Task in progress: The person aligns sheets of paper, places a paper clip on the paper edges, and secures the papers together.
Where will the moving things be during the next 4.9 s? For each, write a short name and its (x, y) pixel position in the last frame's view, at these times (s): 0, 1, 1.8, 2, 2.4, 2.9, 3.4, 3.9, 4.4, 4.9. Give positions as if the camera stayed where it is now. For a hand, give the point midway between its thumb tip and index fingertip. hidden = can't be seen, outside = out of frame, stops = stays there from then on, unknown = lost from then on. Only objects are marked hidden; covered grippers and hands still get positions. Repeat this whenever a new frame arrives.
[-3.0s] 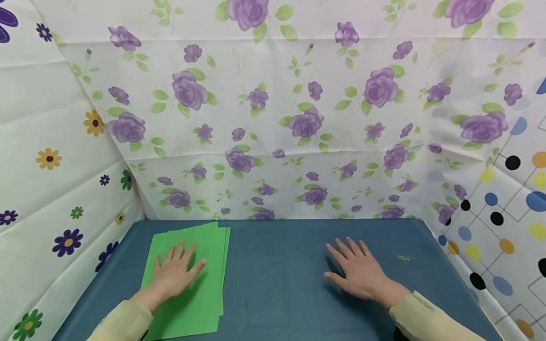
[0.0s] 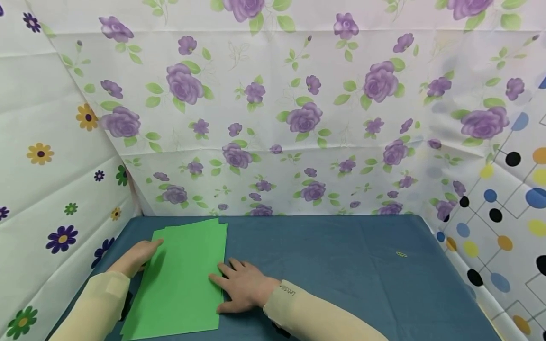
stack of green paper sheets: (183, 276) (208, 278) (245, 278) (252, 278) (273, 280) (295, 281) stops
left hand: (158, 238) (174, 240) (210, 242) (217, 243) (239, 244) (259, 243) (246, 254) (241, 267) (244, 270) (245, 270)

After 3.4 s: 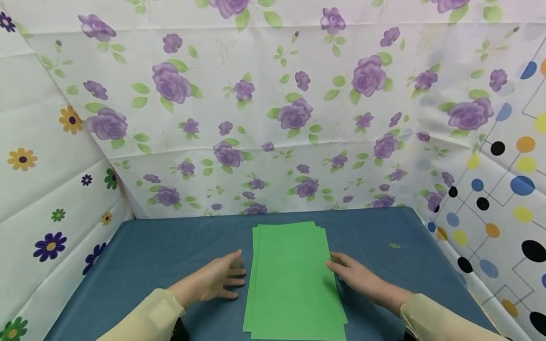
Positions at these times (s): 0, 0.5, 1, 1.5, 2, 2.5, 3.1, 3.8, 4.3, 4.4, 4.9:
stack of green paper sheets: (292, 277) (292, 277) (291, 277) (291, 276) (290, 276) (289, 271) (287, 266) (285, 264) (283, 264) (281, 263) (282, 267)
left hand: (241, 253) (237, 266) (240, 269) stops
right hand: (323, 255) (337, 265) (335, 267) (334, 268) (334, 268) (325, 268) (313, 267) (296, 270) (295, 263) (296, 261) (301, 260)

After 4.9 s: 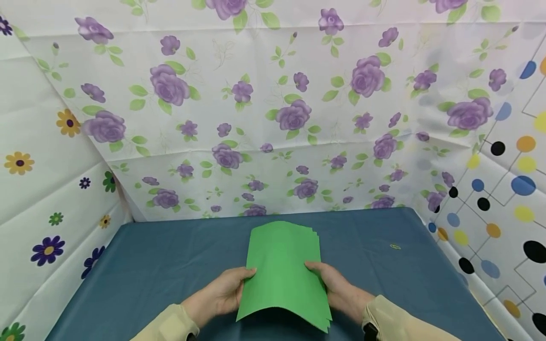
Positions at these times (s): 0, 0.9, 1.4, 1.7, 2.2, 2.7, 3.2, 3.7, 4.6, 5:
stack of green paper sheets: (282, 269) (287, 269) (284, 251) (282, 238) (282, 214) (282, 207) (281, 209) (281, 211) (280, 214) (281, 216)
left hand: (256, 266) (256, 261) (253, 245) (251, 233) (250, 216) (250, 211) (249, 215) stops
right hand: (301, 262) (309, 259) (310, 239) (309, 228) (309, 211) (308, 206) (307, 208) (305, 209) (305, 213) (306, 208)

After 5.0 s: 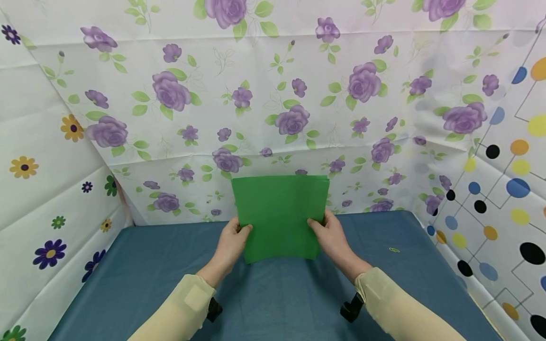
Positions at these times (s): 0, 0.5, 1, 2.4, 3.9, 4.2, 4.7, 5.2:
left hand: (249, 222) (247, 210) (244, 209) (248, 210) (251, 207) (251, 206) (252, 208) (253, 217)
right hand: (305, 212) (308, 204) (309, 210) (305, 212) (314, 177) (316, 184) (308, 213) (304, 218)

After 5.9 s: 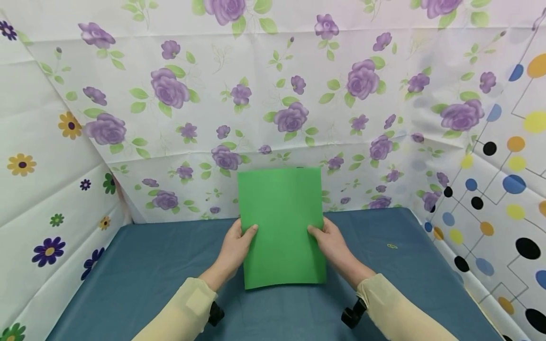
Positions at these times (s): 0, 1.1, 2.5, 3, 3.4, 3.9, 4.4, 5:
stack of green paper sheets: (282, 227) (284, 246) (285, 256) (284, 256) (284, 256) (285, 261) (285, 266) (286, 270)
left hand: (253, 219) (255, 235) (256, 245) (255, 247) (256, 248) (253, 239) (254, 244) (254, 248)
right hand: (305, 219) (306, 236) (306, 245) (306, 241) (306, 236) (307, 240) (306, 242) (309, 244)

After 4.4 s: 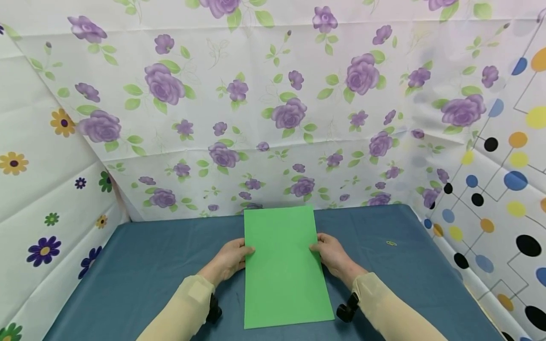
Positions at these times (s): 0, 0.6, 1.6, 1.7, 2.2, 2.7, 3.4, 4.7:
small yellow-green paper clip: (392, 242) (392, 242) (392, 242) (392, 242) (392, 242) (391, 242) (390, 242) (365, 240)
right hand: (305, 239) (308, 242) (329, 236) (335, 237) (349, 250) (368, 251) (376, 251) (355, 248)

